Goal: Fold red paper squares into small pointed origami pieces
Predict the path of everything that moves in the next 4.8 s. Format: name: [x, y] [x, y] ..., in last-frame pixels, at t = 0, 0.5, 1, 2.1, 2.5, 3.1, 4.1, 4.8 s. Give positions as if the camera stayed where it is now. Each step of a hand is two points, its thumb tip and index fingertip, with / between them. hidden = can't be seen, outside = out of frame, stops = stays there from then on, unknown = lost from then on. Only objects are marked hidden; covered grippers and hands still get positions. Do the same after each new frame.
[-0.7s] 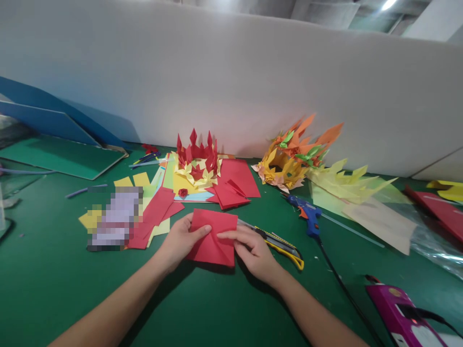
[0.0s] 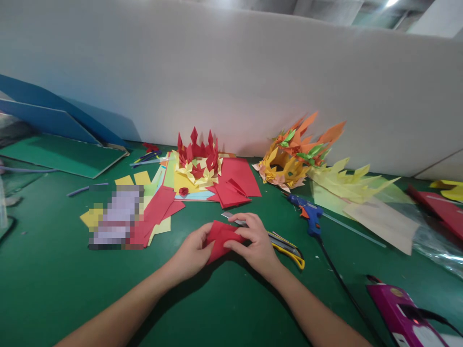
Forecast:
red origami paper square: [224, 240] [221, 238] [224, 235] [225, 235] [226, 240] [223, 240] [207, 222] [226, 257]
left hand: [229, 240]/[228, 235] [224, 230]/[223, 235] [224, 231]/[213, 238] [223, 228]/[212, 237] [223, 235]/[211, 240] [216, 238]/[228, 225] [203, 221]/[207, 208] [213, 253]/[229, 265]
right hand: [222, 240]/[230, 245] [229, 236]/[237, 221] [225, 234]/[222, 233] [225, 231]/[232, 240] [229, 228]/[235, 238] [225, 230]/[231, 244] [223, 242]/[232, 253] [227, 233]/[235, 238]

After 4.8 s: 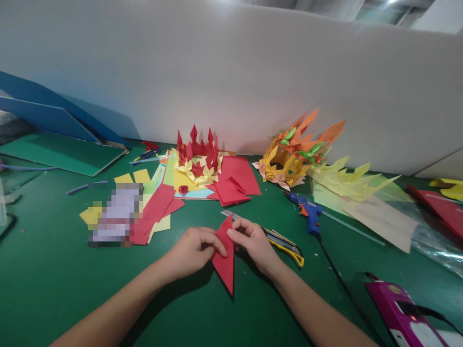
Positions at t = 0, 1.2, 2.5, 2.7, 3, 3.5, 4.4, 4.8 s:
red origami paper square: [225, 254] [222, 233] [225, 228] [223, 230] [225, 226] [222, 229] [222, 234] [221, 239]
left hand: [213, 251]/[229, 262] [218, 217]/[216, 223] [196, 215]/[204, 216] [210, 219]/[209, 215] [215, 228]/[217, 218] [215, 229]/[218, 228] [218, 232]/[221, 235] [218, 235]/[223, 239]
right hand: [226, 230]/[234, 236] [226, 235]/[233, 227] [248, 225]/[239, 219] [248, 228]/[236, 222] [252, 230]/[238, 220] [231, 229]/[228, 228] [227, 232]/[223, 234] [226, 234]/[224, 239]

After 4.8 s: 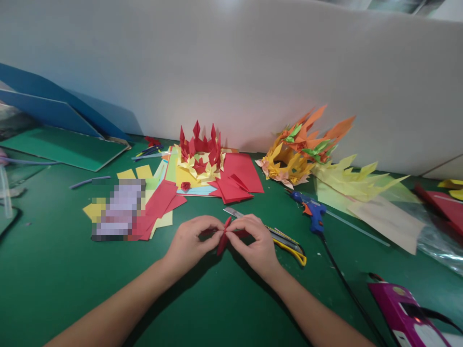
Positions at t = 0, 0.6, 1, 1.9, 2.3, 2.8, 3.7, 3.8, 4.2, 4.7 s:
red origami paper square: [224, 236] [224, 247] [226, 246] [222, 241] [220, 242] [221, 233] [225, 243] [224, 245] [222, 245] [214, 233]
left hand: [221, 231]/[225, 236] [221, 235]/[224, 240] [224, 234]/[223, 237] [226, 232]/[220, 232] [226, 233]/[219, 231] [227, 220]/[222, 221] [231, 237]/[226, 234] [231, 237]/[224, 236] [229, 224]/[227, 229] [215, 211]/[214, 217]
right hand: [229, 231]/[226, 236] [229, 236]/[227, 242] [232, 228]/[229, 234] [227, 233]/[226, 224] [227, 231]/[229, 221] [228, 231]/[223, 241] [226, 238]/[240, 252] [225, 240]/[239, 253] [223, 242]/[237, 254] [215, 242]/[225, 259]

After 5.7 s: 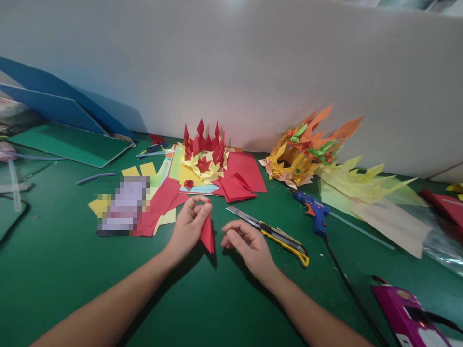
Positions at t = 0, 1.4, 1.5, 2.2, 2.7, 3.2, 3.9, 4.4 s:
red origami paper square: [207, 232] [222, 229] [221, 229] [223, 233] [222, 233] [223, 233] [225, 236] [225, 238]
left hand: [212, 203]/[208, 205] [225, 223]/[223, 219] [225, 222]/[224, 219] [223, 222]/[227, 221] [224, 225]/[226, 221] [225, 227]/[227, 223] [233, 227]/[228, 223] [233, 223]/[228, 227]
right hand: [226, 231]/[223, 233] [236, 223]/[237, 226] [236, 224]/[236, 227] [228, 233]/[230, 225] [231, 231]/[228, 228] [231, 232]/[224, 220] [239, 228]/[235, 227] [238, 227]/[230, 228]

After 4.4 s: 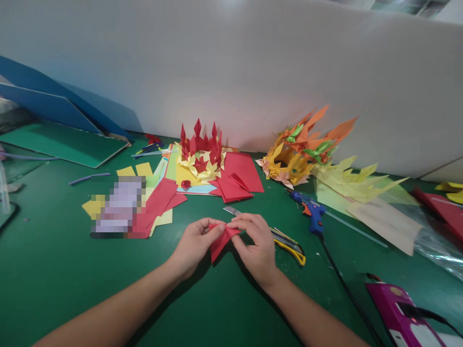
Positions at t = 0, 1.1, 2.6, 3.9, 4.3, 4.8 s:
red origami paper square: [222, 239] [220, 236] [212, 236] [212, 235] [212, 232] [219, 233]
left hand: [230, 224]/[225, 228] [228, 227]/[222, 228] [225, 234]/[223, 224] [224, 235]/[224, 225] [224, 237]/[219, 219] [232, 240]/[224, 227]
right hand: [235, 228]/[228, 229] [231, 225]/[228, 229] [225, 234]/[215, 227] [224, 237]/[214, 231] [223, 237]/[214, 232] [226, 231]/[229, 234]

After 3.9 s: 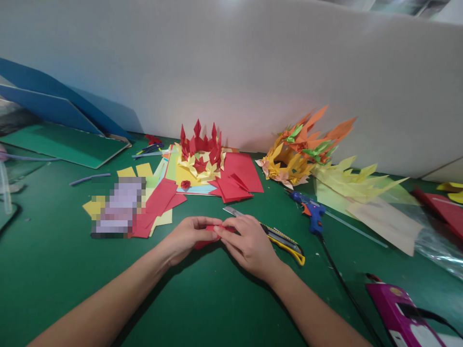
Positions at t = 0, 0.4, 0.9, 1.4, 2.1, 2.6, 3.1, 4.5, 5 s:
red origami paper square: [211, 235] [211, 232] [219, 234] [217, 242] [216, 222] [218, 221] [216, 225] [217, 220] [217, 218]
left hand: [223, 235]/[223, 225] [223, 237]/[218, 220] [231, 240]/[223, 227] [229, 236]/[221, 232] [221, 219]/[213, 209] [222, 220]/[217, 215] [222, 220]/[214, 219] [221, 220]/[216, 216] [221, 224]/[221, 219]
right hand: [223, 237]/[213, 231] [223, 237]/[213, 232] [225, 231]/[228, 235] [225, 231]/[225, 236] [239, 221]/[238, 209] [231, 229]/[229, 229] [229, 231]/[226, 231] [225, 231]/[225, 231] [223, 232]/[221, 235]

